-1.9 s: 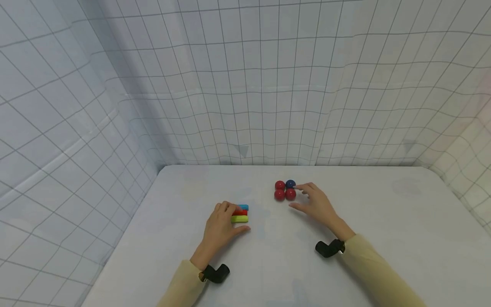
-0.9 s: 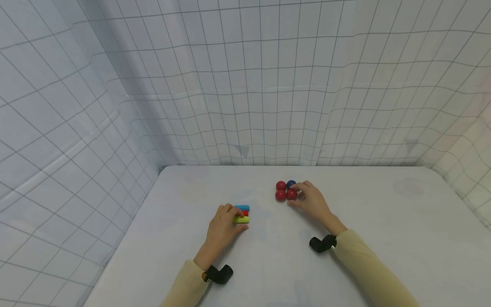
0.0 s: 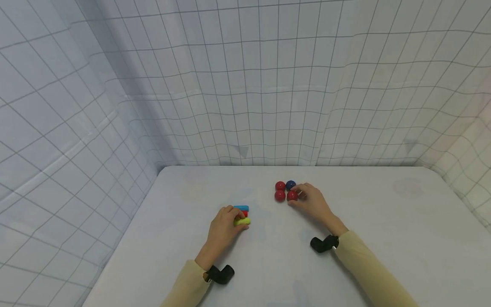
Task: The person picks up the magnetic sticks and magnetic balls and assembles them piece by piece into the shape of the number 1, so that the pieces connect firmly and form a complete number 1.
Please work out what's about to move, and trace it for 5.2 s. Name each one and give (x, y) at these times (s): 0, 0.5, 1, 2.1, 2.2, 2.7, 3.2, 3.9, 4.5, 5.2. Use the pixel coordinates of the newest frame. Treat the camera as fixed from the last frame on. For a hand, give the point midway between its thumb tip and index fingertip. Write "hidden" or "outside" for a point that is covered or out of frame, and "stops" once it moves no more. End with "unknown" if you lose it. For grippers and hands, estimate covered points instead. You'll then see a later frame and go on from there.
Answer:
yellow magnetic stick: (242, 222) (248, 222) (255, 221) (269, 221) (270, 221) (278, 217) (280, 216) stops
left hand: (237, 223) (244, 223) (250, 222) (265, 223) (266, 223) (273, 219) (275, 216) stops

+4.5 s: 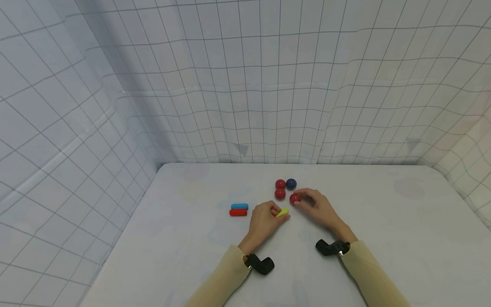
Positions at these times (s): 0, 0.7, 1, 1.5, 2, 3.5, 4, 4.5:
yellow magnetic stick: (282, 213) (283, 212) (283, 211) (284, 210) (285, 209) (289, 209) stops
left hand: (277, 213) (277, 212) (278, 211) (279, 210) (279, 210) (284, 209) (285, 209) (283, 205)

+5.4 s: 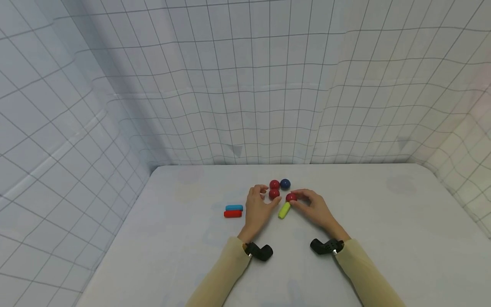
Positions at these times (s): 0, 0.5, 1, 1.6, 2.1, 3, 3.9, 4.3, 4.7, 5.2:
red magnetic ball: (274, 194) (274, 194) (274, 195) (272, 196) (270, 199) (268, 204) (269, 210) (270, 213) (271, 215) (272, 216)
left hand: (266, 193) (267, 192) (267, 192) (266, 195) (265, 197) (263, 203) (263, 210) (264, 214) stops

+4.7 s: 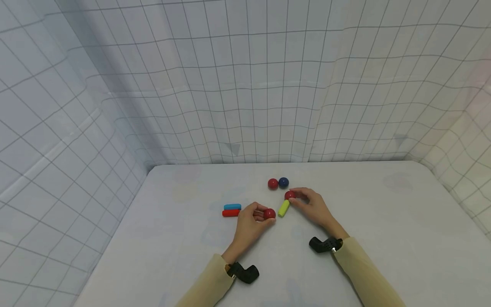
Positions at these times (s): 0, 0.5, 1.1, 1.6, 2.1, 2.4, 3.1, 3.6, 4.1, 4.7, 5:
red magnetic ball: (269, 214) (271, 215) (272, 216) (274, 217) (275, 217) (275, 217) (275, 218) (277, 218) stops
left hand: (264, 215) (264, 216) (266, 217) (267, 218) (268, 219) (268, 219) (270, 219) stops

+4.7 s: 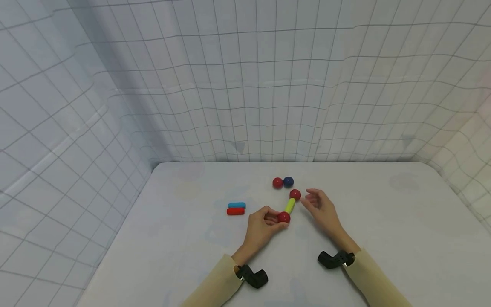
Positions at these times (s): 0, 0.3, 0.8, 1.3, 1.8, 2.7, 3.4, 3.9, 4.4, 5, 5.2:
yellow magnetic stick: (290, 206) (291, 206) (291, 206) (292, 205) (293, 206) (294, 205) (294, 204) (295, 204) (295, 202) stops
red magnetic ball: (284, 217) (285, 218) (287, 219) (288, 218) (288, 218) (291, 219) (292, 218) (292, 217) (293, 216) (294, 212) (294, 211)
right hand: (295, 195) (292, 204) (288, 214) (285, 217) (283, 220) (284, 220) (284, 218) (286, 217) (287, 216) (288, 213) (288, 211)

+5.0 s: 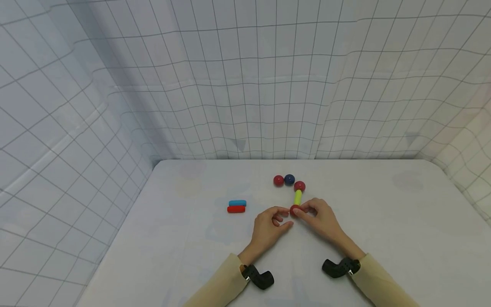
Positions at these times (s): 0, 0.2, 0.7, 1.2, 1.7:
left hand: (283, 216) (282, 216) (281, 212) (264, 210) (243, 204)

